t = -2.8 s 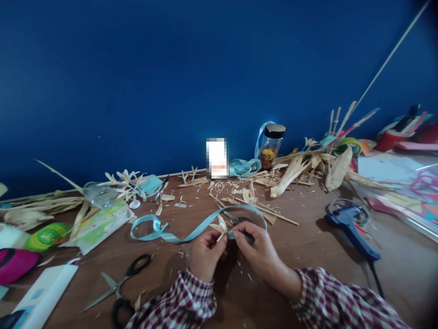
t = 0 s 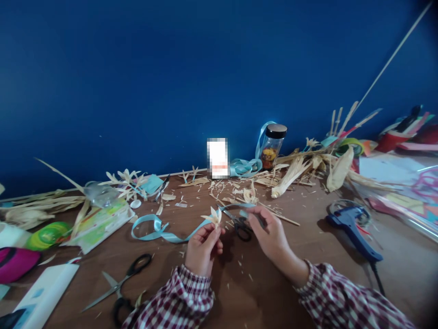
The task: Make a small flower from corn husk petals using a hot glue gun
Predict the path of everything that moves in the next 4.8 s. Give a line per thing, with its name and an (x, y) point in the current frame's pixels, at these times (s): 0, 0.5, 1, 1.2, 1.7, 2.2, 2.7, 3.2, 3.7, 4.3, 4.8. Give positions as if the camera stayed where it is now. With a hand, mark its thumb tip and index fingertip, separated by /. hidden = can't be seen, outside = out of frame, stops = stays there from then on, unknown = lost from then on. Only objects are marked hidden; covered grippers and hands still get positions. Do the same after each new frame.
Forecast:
small corn husk flower: (215, 218) (226, 224) (231, 228) (230, 225) (231, 225) (231, 224) (229, 224) (228, 225) (229, 224) (231, 226) (233, 224)
left hand: (222, 228)/(219, 228) (232, 235)/(229, 235) (233, 238)/(226, 225) (231, 237)/(229, 231) (231, 235)/(228, 233) (231, 235)/(228, 235) (232, 235)/(229, 237) (232, 236)/(229, 240) (233, 236)/(230, 238) (234, 237)/(233, 240) (229, 236)/(232, 238)
right hand: (250, 215)/(247, 212) (240, 227)/(238, 229) (234, 231)/(232, 236) (235, 231)/(232, 236) (234, 232)/(233, 237) (234, 233)/(231, 235) (235, 234)/(233, 235) (233, 235)/(233, 238) (234, 233)/(234, 236) (234, 232)/(234, 219) (235, 229)/(237, 221)

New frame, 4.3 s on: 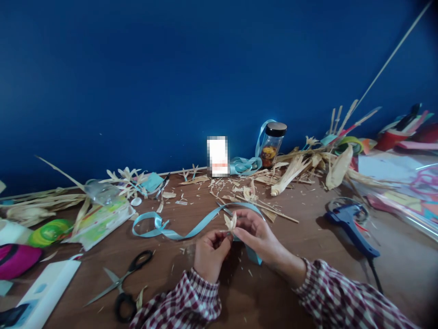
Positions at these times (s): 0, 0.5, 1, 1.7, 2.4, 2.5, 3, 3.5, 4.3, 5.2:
small corn husk flower: (231, 223) (233, 221) (234, 221) (234, 221) (245, 207) (244, 210) (237, 218) (231, 224) (228, 228) (225, 237)
left hand: (234, 234)/(233, 237) (229, 232)/(232, 235) (231, 234)/(232, 235) (226, 230)/(233, 236) (237, 239)/(234, 233) (234, 237)/(233, 231) (224, 231)/(225, 222) (233, 235)/(234, 235) (225, 234)/(228, 234) (226, 239)/(229, 235)
right hand: (234, 229)/(234, 216) (236, 226)/(237, 218) (235, 227)/(236, 219) (236, 226)/(237, 218) (249, 213)/(248, 205) (249, 213)/(247, 205) (243, 222)/(241, 212) (237, 230)/(234, 217) (233, 221)/(232, 230) (233, 230)/(234, 237)

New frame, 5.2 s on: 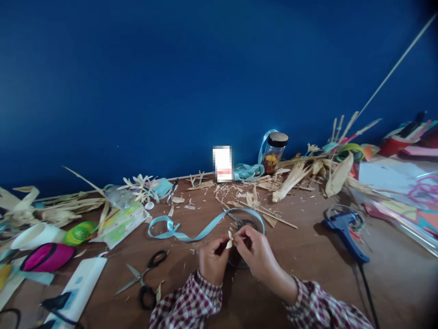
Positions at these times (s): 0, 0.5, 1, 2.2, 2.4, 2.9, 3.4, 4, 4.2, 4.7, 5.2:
small corn husk flower: (230, 241) (230, 246) (230, 240) (245, 241) (247, 245) (253, 249) (252, 249) (237, 225) (237, 226) (238, 227) (234, 227)
left hand: (230, 243)/(233, 240) (231, 242)/(233, 247) (232, 240)/(235, 244) (242, 240)/(244, 248) (244, 242)/(245, 250) (248, 247)/(250, 252) (245, 247)/(245, 252) (242, 232)/(238, 237) (245, 234)/(242, 236) (245, 234)/(244, 238) (242, 233)/(241, 232)
right hand: (237, 236)/(238, 242) (234, 238)/(238, 247) (238, 237)/(234, 227) (251, 234)/(250, 241) (253, 235)/(250, 241) (248, 241)/(245, 244) (246, 234)/(244, 237) (246, 235)/(241, 231) (245, 231)/(240, 232) (246, 230)/(243, 232) (244, 228)/(239, 228)

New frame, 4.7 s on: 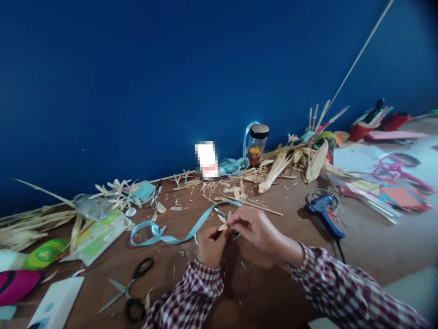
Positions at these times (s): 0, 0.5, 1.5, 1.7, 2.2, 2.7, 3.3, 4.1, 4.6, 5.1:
small corn husk flower: (225, 223) (221, 223) (221, 228) (222, 228) (223, 231) (227, 235) (224, 235) (222, 228) (224, 229) (227, 228)
left hand: (233, 229)/(232, 233) (230, 228)/(229, 228) (225, 231)/(227, 230) (226, 233)/(226, 229) (228, 235)/(230, 233) (230, 238)/(231, 233) (229, 236)/(233, 235) (224, 233)/(227, 233) (222, 234)/(224, 230) (226, 235)/(226, 231)
right hand: (233, 225)/(230, 227) (231, 223)/(225, 224) (227, 224)/(226, 221) (226, 225)/(225, 224) (227, 224)/(224, 222) (226, 225)/(228, 232) (225, 229)/(223, 227) (226, 225)/(223, 224) (228, 226)/(228, 219) (237, 222)/(237, 219)

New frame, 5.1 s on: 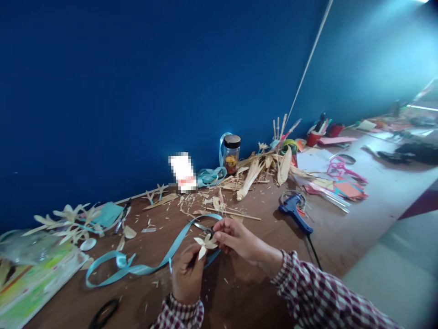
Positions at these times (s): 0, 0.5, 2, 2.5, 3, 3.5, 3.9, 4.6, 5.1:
small corn husk flower: (205, 245) (193, 236) (190, 227) (194, 228) (194, 228) (194, 228) (193, 228) stops
blue hot glue gun: (292, 207) (292, 208) (235, 234) (230, 234) (229, 234) (229, 232) (229, 231) (227, 232) (226, 232)
left hand: (205, 252)/(205, 247) (198, 242)/(200, 243) (194, 240)/(195, 241) (197, 240)/(198, 243) (196, 241)/(198, 243) (197, 240)/(198, 243) (197, 241)/(199, 242) (195, 239)/(197, 240) (194, 239)/(197, 241)
right hand: (214, 237)/(216, 233) (296, 221)/(299, 213) (240, 244)/(237, 252) (235, 243)/(240, 256) (232, 246)/(235, 255) (231, 244)/(232, 250) (231, 243)/(234, 251) (231, 241)/(236, 254) (227, 244)/(231, 251)

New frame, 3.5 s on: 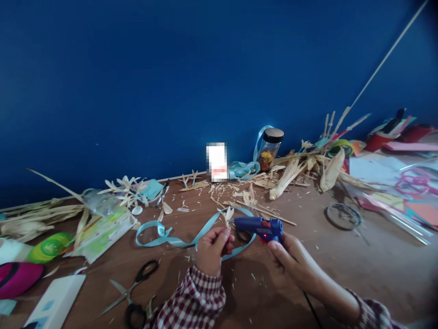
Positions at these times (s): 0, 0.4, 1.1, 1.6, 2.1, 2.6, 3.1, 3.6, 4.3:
left hand: (231, 228)/(230, 231) (231, 229)/(231, 231) (229, 227)/(228, 228) (228, 226)/(229, 229) (227, 226)/(228, 229) (226, 226)/(227, 229) stops

